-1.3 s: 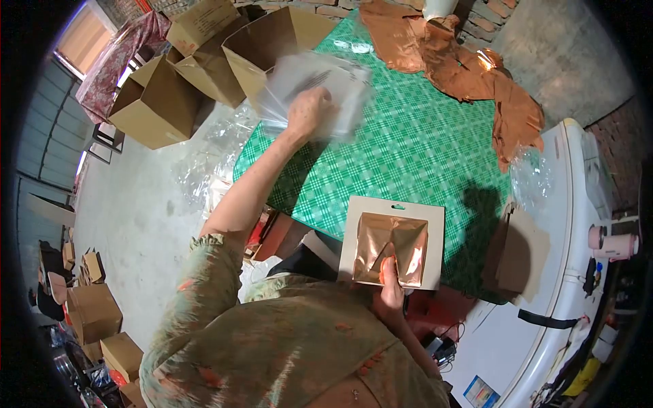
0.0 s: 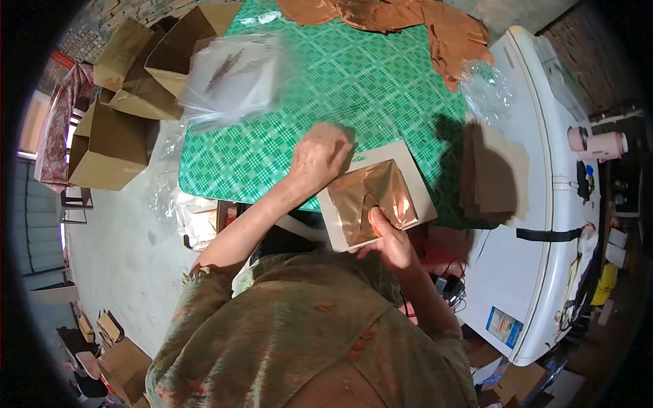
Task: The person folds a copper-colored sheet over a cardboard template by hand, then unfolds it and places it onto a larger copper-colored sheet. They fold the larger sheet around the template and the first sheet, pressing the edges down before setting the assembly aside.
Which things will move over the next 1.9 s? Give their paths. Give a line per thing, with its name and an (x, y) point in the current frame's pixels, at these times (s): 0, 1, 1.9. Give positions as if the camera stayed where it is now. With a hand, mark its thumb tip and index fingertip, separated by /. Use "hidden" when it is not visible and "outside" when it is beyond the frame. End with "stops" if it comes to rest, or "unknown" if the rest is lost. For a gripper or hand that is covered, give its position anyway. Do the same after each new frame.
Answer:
clear plastic bag: (324, 117) (335, 129) (335, 127)
right hand: (376, 210)/(360, 208) (392, 203)/(377, 204) (388, 207)/(377, 206)

